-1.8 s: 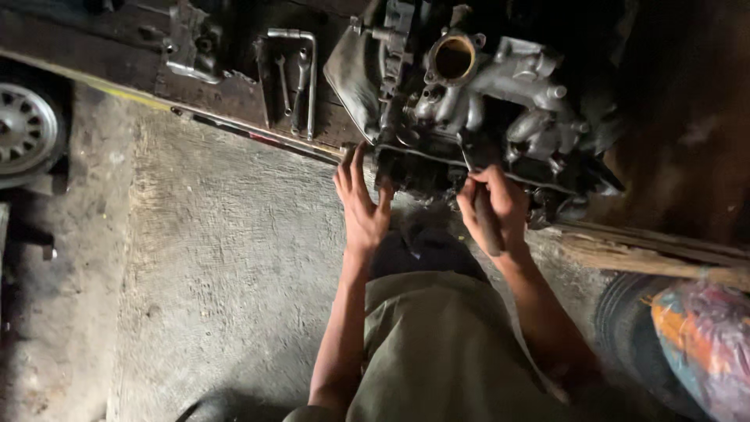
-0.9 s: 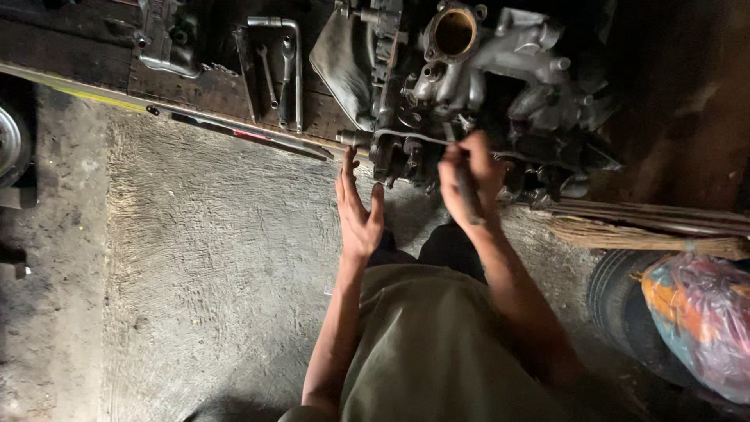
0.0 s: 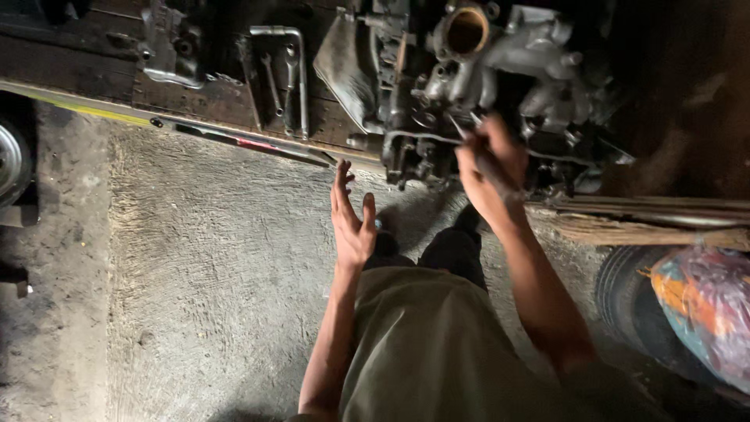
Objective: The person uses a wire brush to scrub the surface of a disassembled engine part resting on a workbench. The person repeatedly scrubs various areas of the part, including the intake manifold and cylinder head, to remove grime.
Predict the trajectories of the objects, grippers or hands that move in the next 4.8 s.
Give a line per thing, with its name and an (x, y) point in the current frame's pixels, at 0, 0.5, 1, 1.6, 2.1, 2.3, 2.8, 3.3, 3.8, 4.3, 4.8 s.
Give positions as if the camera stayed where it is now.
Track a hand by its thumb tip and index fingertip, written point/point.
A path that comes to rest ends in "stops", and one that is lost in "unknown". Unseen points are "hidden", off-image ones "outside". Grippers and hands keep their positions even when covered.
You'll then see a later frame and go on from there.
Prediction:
wooden-handled wire brush: (484, 159) (494, 159) (535, 176) (490, 171) (523, 165) (488, 150) (508, 165) (499, 165) (451, 166) (458, 171) (451, 165)
right hand: (468, 134)/(473, 140) (480, 130)/(482, 140) (521, 146)/(513, 153) (486, 151)/(477, 154) (510, 143)/(499, 145) (479, 133)/(469, 141) (493, 143)/(486, 145) (490, 143)/(484, 151) (441, 146)/(442, 157) (453, 151)/(452, 162) (450, 152)/(453, 165)

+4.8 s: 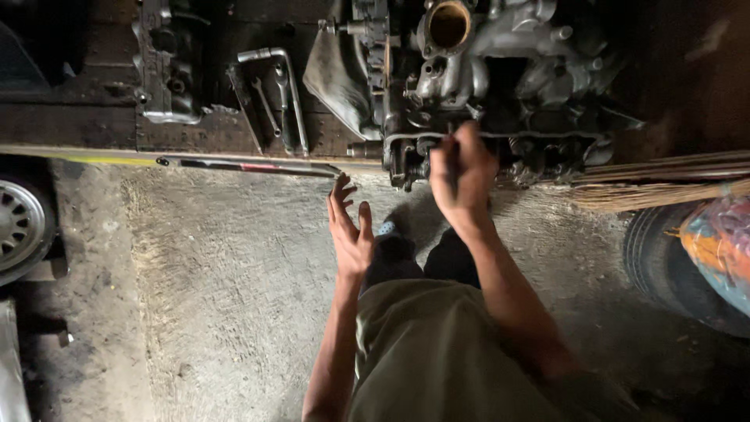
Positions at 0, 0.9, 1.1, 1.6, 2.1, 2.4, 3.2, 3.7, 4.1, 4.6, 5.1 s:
wooden-handled wire brush: (451, 159) (515, 167) (463, 169) (524, 162) (495, 143) (505, 126) (488, 102) (521, 71) (487, 141) (584, 119) (558, 72)
left hand: (363, 202)/(343, 175) (362, 202)/(343, 174) (363, 201)/(345, 173) (362, 202)/(341, 174) (364, 202)/(344, 176) (370, 203)/(345, 182) (396, 219)/(366, 207) (396, 225)/(364, 216) (397, 223)/(364, 212) (398, 225)/(368, 211) (401, 221)/(373, 207)
right hand: (449, 146)/(453, 159) (494, 150)/(489, 152) (462, 151)/(464, 158) (507, 142)/(503, 143) (482, 128)/(479, 136) (482, 113)/(477, 119) (459, 93)/(467, 108) (490, 75)/(490, 91) (462, 115)/(470, 125) (554, 116)/(558, 105) (541, 91)/(534, 72)

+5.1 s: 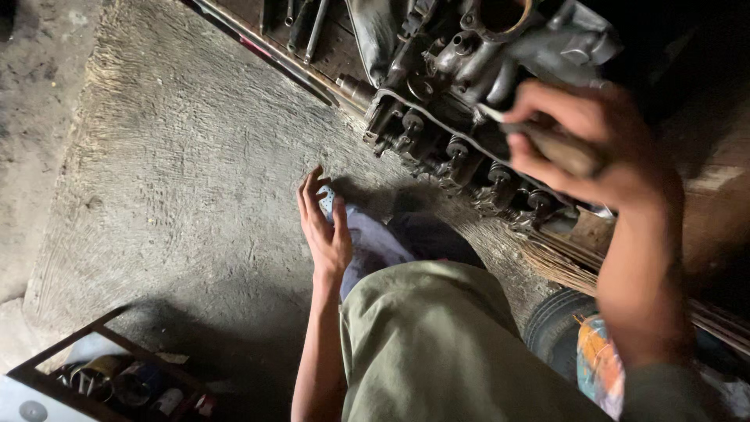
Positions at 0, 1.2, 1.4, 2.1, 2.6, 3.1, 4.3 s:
wooden-handled wire brush: (539, 136) (542, 58) (532, 59) (525, 56) (509, 57) (483, 47) (508, 65)
left hand: (336, 194)/(317, 166) (341, 200)/(318, 175) (350, 197)/(328, 171) (379, 152)/(359, 115) (379, 141)/(357, 109) (387, 137)/(361, 109) (386, 134)/(361, 106)
right hand: (515, 145)/(519, 123) (518, 84)/(518, 86) (509, 80)/(510, 82) (497, 84)/(500, 88) (482, 79)/(488, 79) (464, 68)/(476, 70) (477, 82)/(486, 83)

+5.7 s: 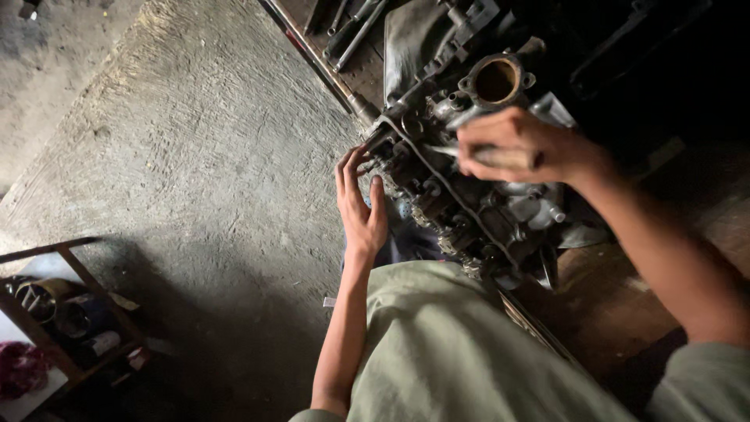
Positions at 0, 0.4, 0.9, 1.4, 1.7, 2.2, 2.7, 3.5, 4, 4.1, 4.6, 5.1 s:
wooden-handled wire brush: (486, 156) (494, 144) (480, 176) (483, 166) (479, 153) (503, 133) (508, 100) (506, 139) (551, 86) (566, 89) (511, 121) (466, 135)
left hand: (378, 174)/(362, 145) (375, 174)/(361, 145) (374, 174)/(360, 145) (373, 180)/(356, 152) (371, 181)/(355, 155) (373, 183)/(357, 157) (368, 184)/(353, 158) (365, 189)/(350, 162) (380, 184)/(374, 159) (379, 187)/(375, 159) (389, 182)/(384, 153) (385, 183)/(383, 155)
right hand: (467, 166)/(474, 166) (467, 157)/(473, 161) (461, 182)/(459, 174) (456, 173)/(461, 168) (457, 160)/(459, 154) (472, 143)/(478, 139) (475, 114)/(492, 125) (481, 133)/(496, 144) (516, 85)/(524, 85) (517, 90)/(523, 88) (468, 132)/(473, 118) (434, 146)/(441, 141)

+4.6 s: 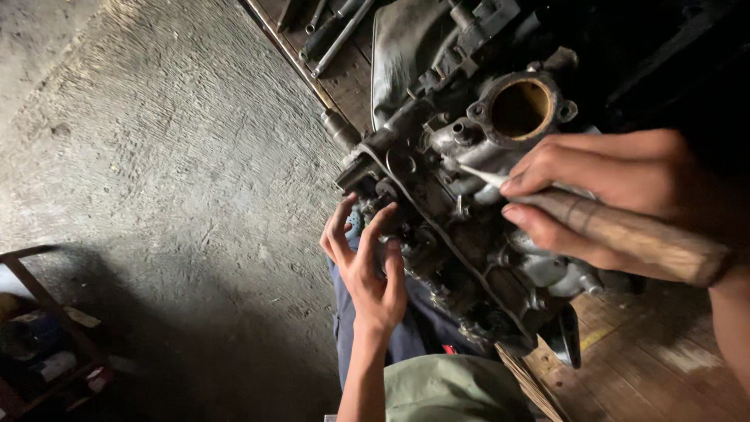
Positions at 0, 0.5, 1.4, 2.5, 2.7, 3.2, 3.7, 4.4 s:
wooden-handled wire brush: (580, 215) (504, 209) (488, 229) (526, 205) (523, 197) (476, 229) (485, 256) (486, 268)
left hand: (395, 243)/(390, 208) (390, 245)/(389, 211) (394, 243)/(383, 208) (385, 232)/(358, 190) stops
right hand: (513, 217)/(522, 199) (459, 218)/(469, 210) (451, 231)/(455, 226) (489, 204)/(495, 210) (482, 205)/(495, 214) (454, 246)/(465, 242) (451, 241)/(460, 243) (461, 259)/(457, 242)

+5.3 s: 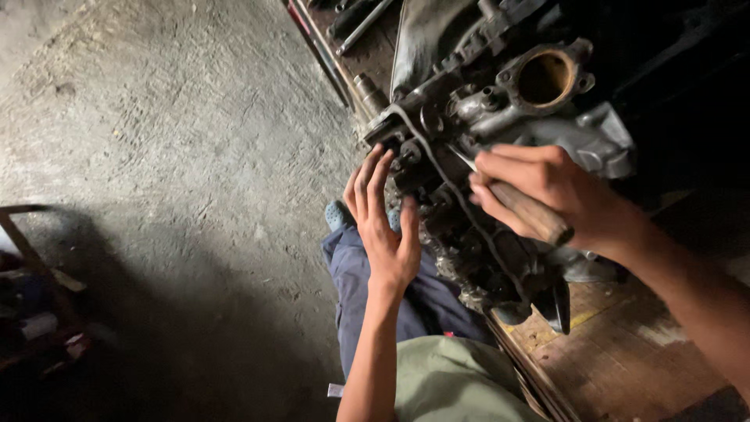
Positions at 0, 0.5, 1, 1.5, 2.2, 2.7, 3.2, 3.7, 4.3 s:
wooden-handled wire brush: (507, 193) (510, 133) (575, 156) (565, 232) (512, 279) (516, 268) (557, 308) (502, 308) (507, 281)
left hand: (410, 201)/(389, 156) (403, 205)/(386, 159) (398, 212)/(395, 163) (386, 204)/(392, 157) (374, 203)/(389, 160) (372, 200)/(386, 158) (365, 198)/(382, 155) (385, 208)/(402, 162) (389, 200)/(405, 160)
right hand: (477, 194)/(485, 188) (479, 154)/(489, 151) (531, 145)/(534, 166) (539, 212)/(532, 229) (517, 239)/(504, 249) (514, 234)/(499, 240) (557, 274)/(562, 271) (502, 275)/(499, 281) (503, 239)/(503, 251)

